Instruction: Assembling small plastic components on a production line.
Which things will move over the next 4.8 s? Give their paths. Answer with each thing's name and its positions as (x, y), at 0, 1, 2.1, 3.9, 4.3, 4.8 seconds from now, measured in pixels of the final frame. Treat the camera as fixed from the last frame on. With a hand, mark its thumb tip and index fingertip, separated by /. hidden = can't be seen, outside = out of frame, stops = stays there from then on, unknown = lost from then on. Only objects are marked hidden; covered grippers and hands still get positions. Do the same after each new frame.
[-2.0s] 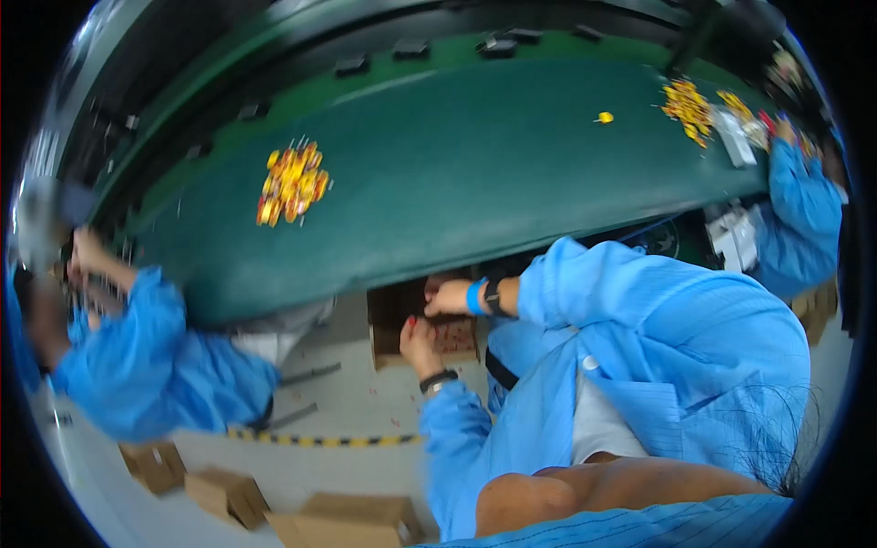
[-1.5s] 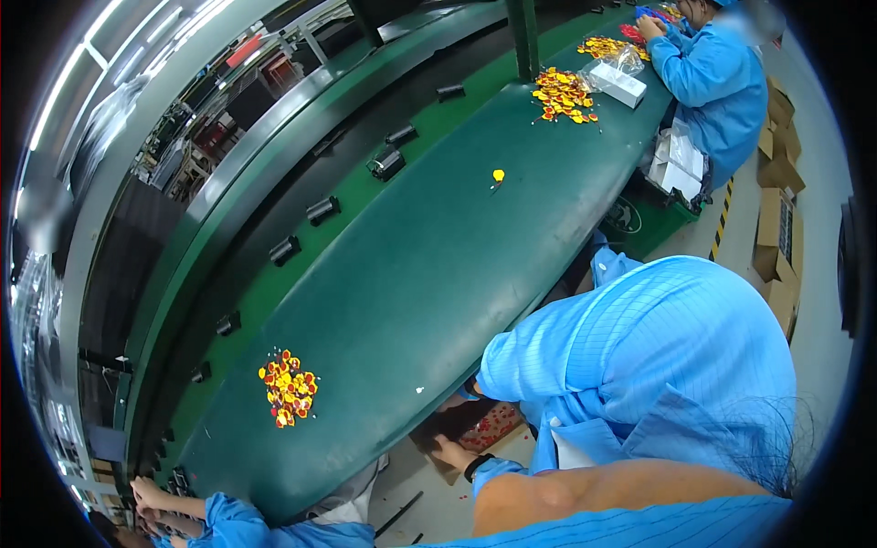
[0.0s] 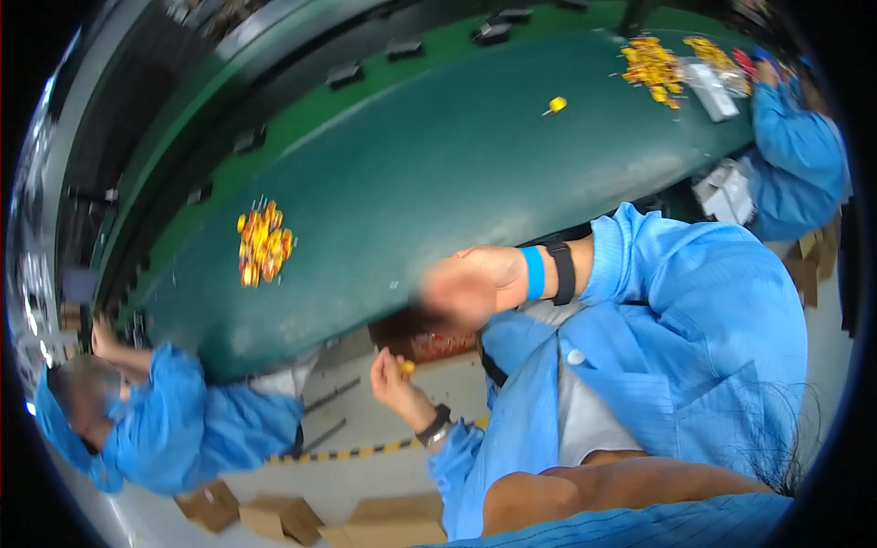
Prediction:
yellow hexagonal piece with wire: (556, 104) (534, 156) (551, 175) (595, 157) (601, 164) (600, 139)
black plastic housing: (492, 33) (492, 33) (492, 33) (492, 33) (549, 36) (558, 120)
left hand: (387, 357)/(387, 352) (558, 137)/(555, 134) (592, 168)/(585, 161) (538, 42)/(532, 31) (574, 18)/(572, 17) (623, 80)/(609, 73)
right hand: (430, 278)/(443, 307) (586, 129)/(578, 129) (605, 168)/(602, 176) (644, 137)/(638, 140) (649, 141)/(643, 144) (660, 116)/(651, 122)

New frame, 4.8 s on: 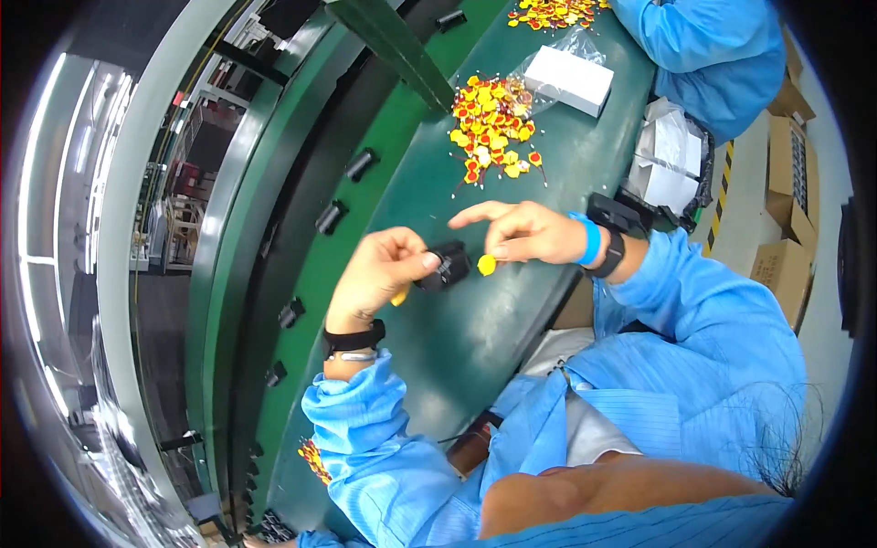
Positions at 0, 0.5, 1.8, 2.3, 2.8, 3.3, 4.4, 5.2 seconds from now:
yellow hexagonal piece with wire: (486, 264) (458, 389) (435, 440) (434, 440) (416, 374) (404, 322) (385, 175) (385, 175)
black plastic housing: (445, 264) (462, 325) (454, 350) (448, 362) (442, 374) (393, 304) (371, 173) (371, 173)
yellow hexagonal piece with wire: hidden hidden hidden hidden hidden hidden (527, 163) (483, 334)
left hand: (437, 259)/(422, 262) (458, 365)/(454, 352) (475, 374)/(457, 378) (471, 378)/(456, 381) (477, 377)/(464, 380) (410, 304)/(401, 308) (465, 266)/(461, 256) (480, 344)/(476, 335)
right hand: (498, 259)/(496, 265) (479, 317)/(482, 328) (475, 360)/(486, 359) (467, 367)/(465, 342) (466, 377)/(473, 367) (462, 290)/(445, 249) (546, 168)/(545, 164) (493, 324)/(501, 330)

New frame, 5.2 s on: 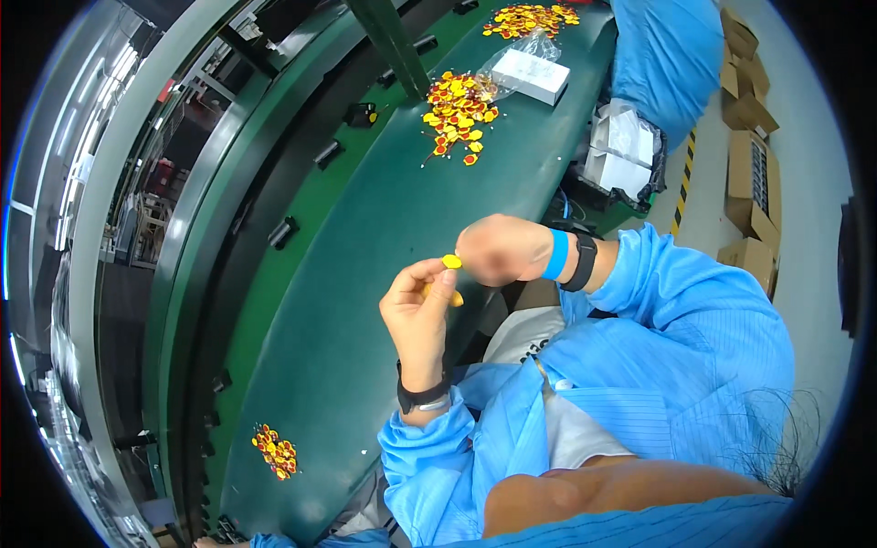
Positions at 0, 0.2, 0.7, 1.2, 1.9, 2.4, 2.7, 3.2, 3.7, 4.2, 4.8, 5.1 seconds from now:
yellow hexagonal piece with wire: (451, 262) (444, 272) (424, 290) (421, 285) (469, 192) (474, 169) (480, 175) (429, 272) (424, 305) (427, 303) (421, 302) (422, 318)
black plastic housing: (281, 232) (281, 232) (281, 232) (281, 232) (281, 232) (311, 173) (346, 182) (411, 272) (411, 299) (414, 296) (405, 295) (407, 307)
left hand: (448, 268)/(444, 262) (443, 277)/(441, 274) (419, 370)/(418, 373) (443, 448)/(437, 452) (330, 286)/(336, 284) (294, 188)/(301, 191) (327, 213)/(328, 213) (425, 300)/(417, 297) (441, 310)/(430, 310) (444, 309)/(433, 309) (442, 306)/(432, 312) (448, 315)/(437, 321)
right hand: (460, 252)/(467, 261) (455, 261)/(464, 267) (450, 281)/(458, 288) (439, 272)/(447, 278) (483, 215)/(488, 220) (487, 225)/(490, 226) (486, 215)/(490, 222) (450, 274)/(455, 276) (448, 288)/(455, 289) (451, 288)/(457, 290) (449, 289)/(453, 288) (447, 310)/(446, 293)

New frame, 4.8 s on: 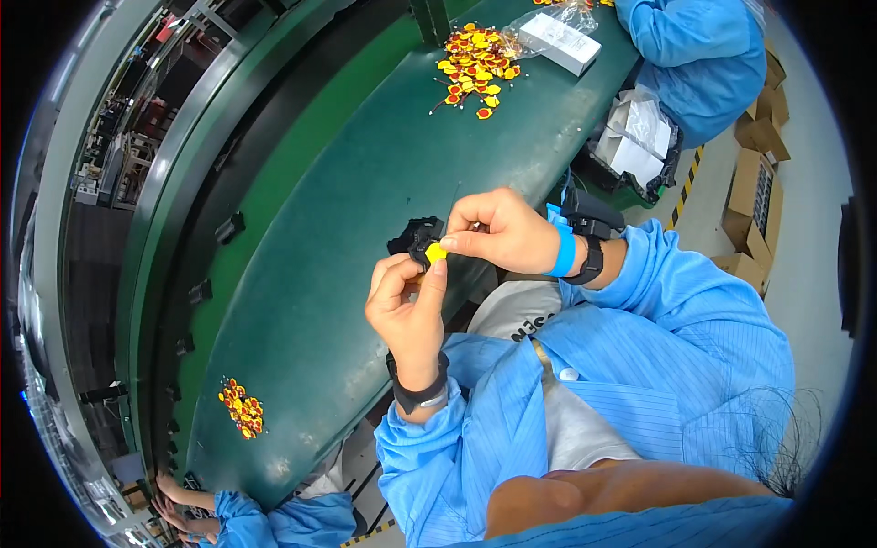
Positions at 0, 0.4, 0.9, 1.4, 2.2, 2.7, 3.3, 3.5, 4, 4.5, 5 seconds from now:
yellow hexagonal piece with wire: (436, 252) (435, 272) (326, 167) (320, 155) (304, 122) stops
black plastic housing: (417, 241) (419, 256) (314, 172) (298, 137) (289, 124) stops
yellow hexagonal piece with wire: hidden hidden hidden hidden (409, 249) (392, 240) (430, 192) (433, 193) (419, 223) (430, 185) (451, 156)
black plastic housing: (200, 292) (200, 292) (200, 292) (200, 292) (200, 292) (200, 292) (200, 292) (200, 292) (200, 292) (200, 292) (254, 175)
left hand: (440, 263)/(428, 269) (445, 274)/(433, 279) (329, 189)/(318, 191) (306, 150)/(291, 142) (403, 238)/(403, 243) (396, 244)/(393, 241) (360, 389)/(363, 390) (398, 421)/(400, 421) (425, 406)/(412, 406) (247, 258)/(257, 258) (245, 175)/(250, 183)
right hand: (450, 245)/(454, 245) (445, 268)/(446, 249) (460, 151)/(449, 124) (436, 118)/(430, 114) (414, 234)/(414, 224) (411, 222)/(419, 239) (454, 186)/(464, 196) (452, 188)/(461, 196) (447, 204)/(458, 215) (446, 187)/(454, 198) (468, 170)/(472, 184)

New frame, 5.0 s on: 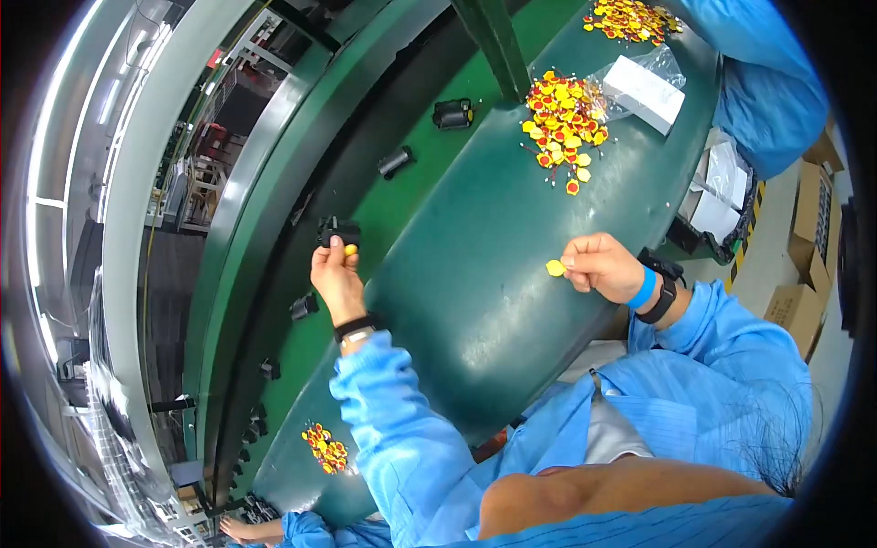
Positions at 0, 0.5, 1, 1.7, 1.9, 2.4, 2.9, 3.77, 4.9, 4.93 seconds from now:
yellow hexagonal piece with wire: (555, 267) (496, 401) (503, 435) (511, 433) (524, 438) (465, 297) (423, 191) stops
black plastic housing: (338, 233) (477, 379) (494, 420) (499, 417) (510, 422) (450, 291) (410, 201) stops
yellow hexagonal piece with wire: hidden hidden hidden hidden hidden hidden hidden (513, 328) (522, 347) (524, 341)
left hand: (330, 240)/(337, 248) (480, 346)/(475, 346) (508, 364)/(499, 362) (507, 364)/(499, 370) (517, 365)/(508, 370) (450, 280)/(440, 283) (386, 204)/(368, 191) (508, 346)/(503, 334) (484, 438)/(480, 437) (483, 438)/(479, 437)
right hand: (564, 260)/(567, 272) (508, 331)/(514, 333) (517, 350)/(526, 349) (516, 344)/(521, 330) (525, 364)/(524, 344) (517, 256)/(507, 229) (525, 148)/(528, 149) (519, 322)/(527, 330) (529, 345)/(538, 351) (534, 337)/(542, 344)

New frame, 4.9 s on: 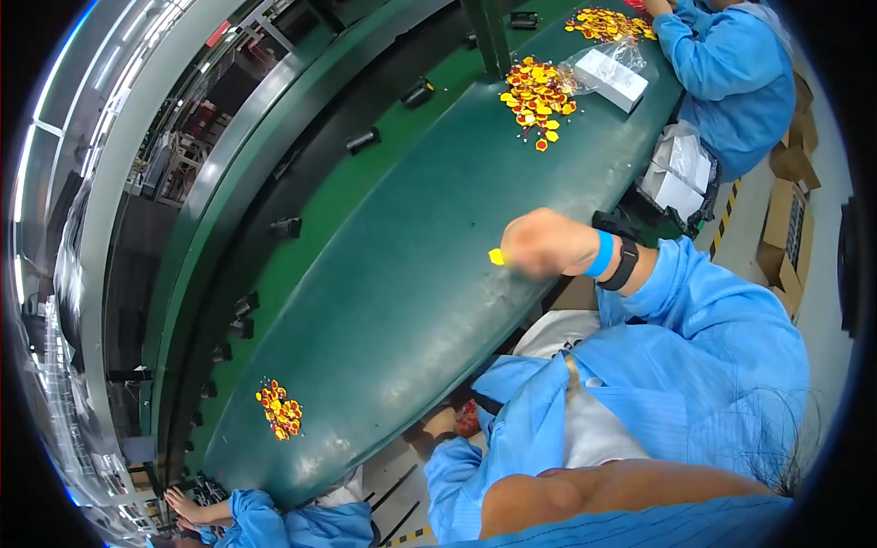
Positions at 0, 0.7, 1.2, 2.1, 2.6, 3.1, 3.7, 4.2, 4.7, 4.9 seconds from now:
yellow hexagonal piece with wire: (497, 256) (486, 246) (520, 223) (530, 303) (494, 302) (515, 259) (521, 224) (481, 255) (488, 268) (485, 270)
black plastic housing: (285, 227) (285, 227) (285, 227) (285, 227) (285, 227) (285, 227) (382, 144) (467, 242) (478, 251) (473, 253)
left hand: (447, 422)/(442, 422) (357, 334)/(362, 336) (295, 247)/(297, 243) (444, 413)/(447, 417) (414, 451)/(424, 463) (316, 189)/(325, 192) (363, 165)/(367, 170) (470, 273)/(463, 271) (489, 283)/(477, 284) (489, 285)/(476, 288)
right hand: (507, 251)/(515, 261) (496, 243)/(497, 244) (529, 217)/(530, 222) (536, 299)/(540, 298) (503, 294)/(503, 296) (526, 254)/(527, 258) (532, 218)/(533, 222) (497, 250)/(499, 250) (504, 262)/(510, 261) (498, 266)/(507, 263)

